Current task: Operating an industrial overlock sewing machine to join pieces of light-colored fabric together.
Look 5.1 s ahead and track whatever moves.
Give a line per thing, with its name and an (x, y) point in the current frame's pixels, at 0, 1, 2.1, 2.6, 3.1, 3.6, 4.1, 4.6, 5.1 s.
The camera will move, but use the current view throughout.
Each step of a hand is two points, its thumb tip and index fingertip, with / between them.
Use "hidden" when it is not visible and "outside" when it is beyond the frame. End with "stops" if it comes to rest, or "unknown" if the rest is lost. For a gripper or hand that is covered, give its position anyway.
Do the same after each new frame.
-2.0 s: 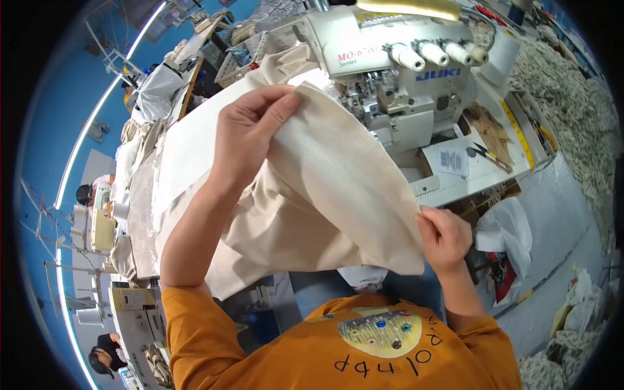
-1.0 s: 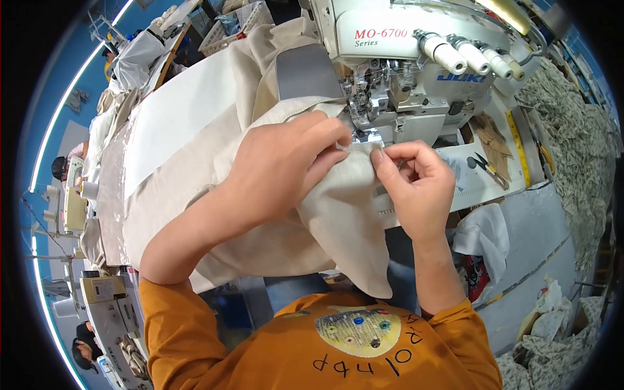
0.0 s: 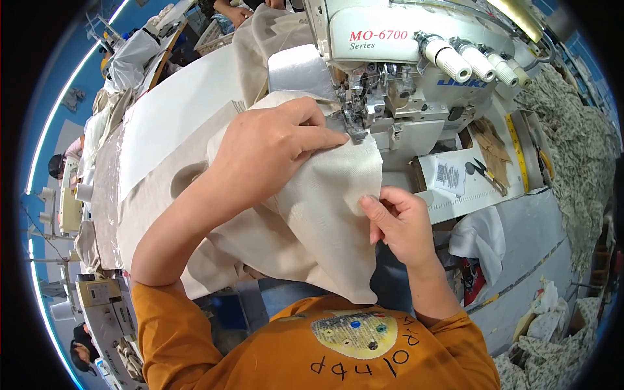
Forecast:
beige fabric piece: (307, 195) (296, 189) (295, 232) (302, 237) (301, 241) (306, 248) (299, 242) (296, 226) (275, 215)
left hand: (314, 145)/(338, 138) (214, 202)/(212, 186) (356, 298)/(353, 288) (358, 307)/(361, 302) (354, 311)/(359, 308) (361, 318)/(368, 321) (356, 322)/(364, 320) (228, 240)/(225, 230) (197, 251)/(194, 252)
right hand: (361, 201)/(358, 202) (359, 268)/(372, 265) (366, 309)/(364, 294) (373, 309)/(377, 301) (374, 310)/(376, 303) (377, 319)/(375, 314) (378, 310)/(375, 311) (391, 318)/(385, 315) (376, 308)/(371, 302)

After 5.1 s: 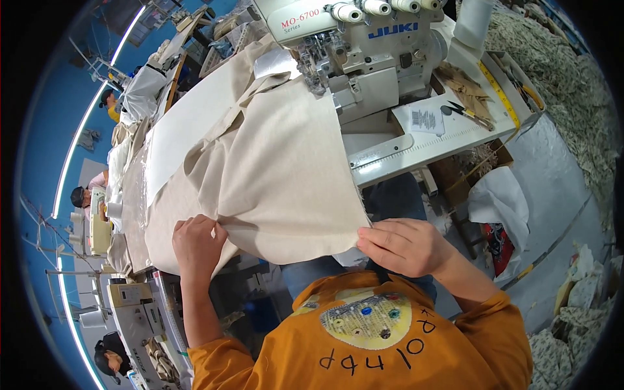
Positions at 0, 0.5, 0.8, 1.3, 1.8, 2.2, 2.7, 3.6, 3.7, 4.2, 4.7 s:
beige fabric piece: (273, 175) (282, 170) (291, 174) (288, 157) (272, 130) (263, 121) (266, 112) (246, 104) (249, 107) (252, 115) (249, 88)
left hand: (215, 226)/(213, 227) (217, 210)/(219, 198) (294, 119)/(304, 103) (280, 105)/(293, 88) (262, 67)/(271, 57) (322, 150)/(323, 136) (311, 159)/(323, 142) (292, 110)/(300, 86) (258, 123)/(247, 90) (200, 126)/(199, 117) (208, 176)/(207, 166)
right hand: (373, 249)/(366, 241) (377, 247)/(371, 246) (389, 245)/(377, 241) (383, 219)/(375, 212) (353, 150)/(344, 140) (354, 146)/(347, 135) (355, 148)/(348, 141) (401, 124)/(400, 113) (428, 127)/(429, 117) (436, 134)/(438, 121) (417, 150)/(415, 138)

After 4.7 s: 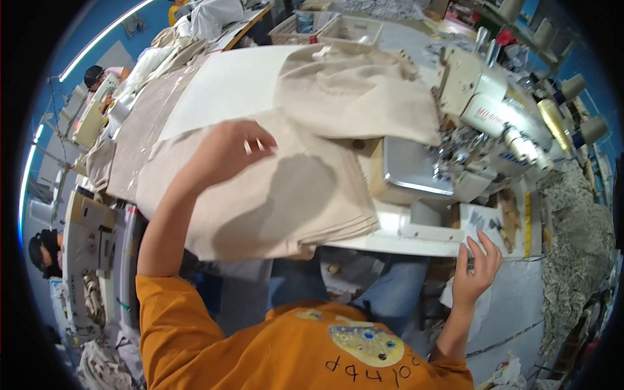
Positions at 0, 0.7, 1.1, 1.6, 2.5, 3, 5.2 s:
beige fabric piece: (356, 96) (356, 96) (356, 96) (375, 82) (367, 80) (374, 82) (374, 82)
stack of beige fabric panels: (253, 195) (242, 191) (225, 203) (232, 166) (280, 127) stops
beige fabric piece: hidden hidden hidden hidden (244, 161) (238, 156) outside
left hand: (268, 156)/(271, 144) (287, 222)/(289, 220) (215, 178)/(196, 156) (199, 129)/(198, 109) (297, 112)/(297, 109) (278, 108)/(279, 104) unknown
right hand: (462, 245)/(468, 238) (371, 225)/(375, 217) (322, 215)/(332, 192) (316, 79)/(333, 59) (334, 93)/(342, 79) (320, 93)/(327, 99) unknown

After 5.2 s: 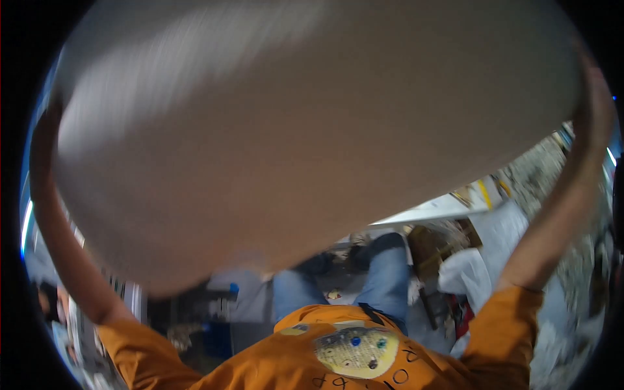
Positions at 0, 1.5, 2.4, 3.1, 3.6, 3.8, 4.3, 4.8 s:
beige fabric piece: (312, 136) (323, 187) (322, 188) (326, 188) (334, 185) (337, 186) (337, 189) (319, 187)
left hand: (84, 122)/(94, 129) (368, 172)/(371, 164) (374, 171)/(370, 171) (363, 163)/(363, 159) (338, 141)/(337, 136) (330, 134)/(330, 128) (330, 130)/(328, 126) (341, 137)/(340, 134)
right hand: (562, 29)/(555, 27) (391, 172)/(383, 171) (386, 181)/(388, 175) (376, 197)/(380, 189) (376, 219)/(382, 215) (377, 222)/(381, 220) (384, 221)/(386, 221) (382, 229)/(383, 227)

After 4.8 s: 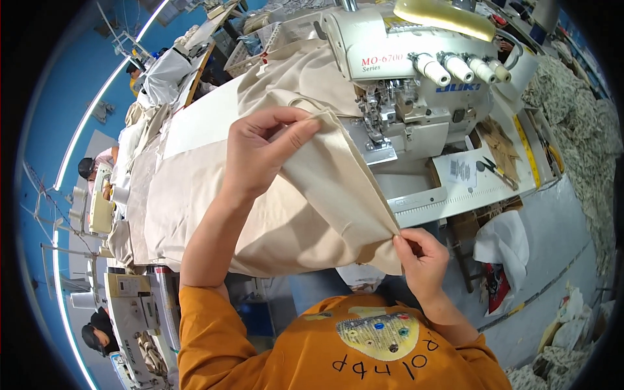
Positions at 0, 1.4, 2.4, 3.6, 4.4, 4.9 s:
beige fabric piece: (297, 205) (312, 207) (311, 207) (301, 183) (309, 194) (308, 193)
left hand: (311, 126)/(311, 118) (362, 146)/(357, 139) (355, 148)/(358, 141) (364, 218)/(365, 200) (386, 252)/(398, 242) (380, 261)/(394, 246)
right hand: (397, 237)/(399, 233) (396, 265)/(399, 262) (396, 263)/(399, 260) (396, 229)/(390, 225) (402, 252)/(420, 239) (406, 252)/(403, 237)

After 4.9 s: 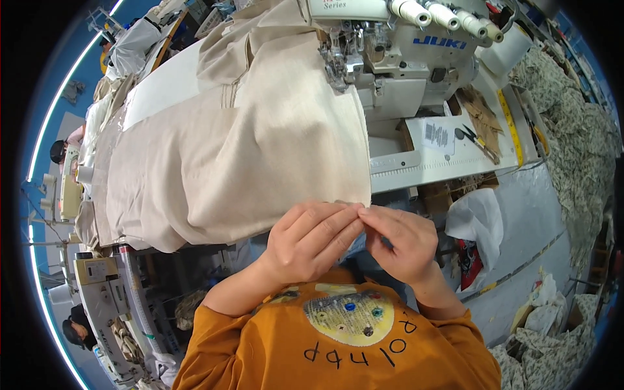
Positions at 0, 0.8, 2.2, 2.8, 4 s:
beige fabric piece: (258, 151) (230, 139) (249, 95) (258, 79) (273, 132)
left hand: (342, 232)/(358, 215) (267, 229)/(275, 209) (322, 149)/(332, 130) (304, 127)/(326, 105) (206, 63)/(210, 64)
right hand: (373, 222)/(369, 205) (355, 213)/(358, 212) (358, 142)/(356, 130) (364, 132)/(356, 118) (443, 129)/(437, 116)

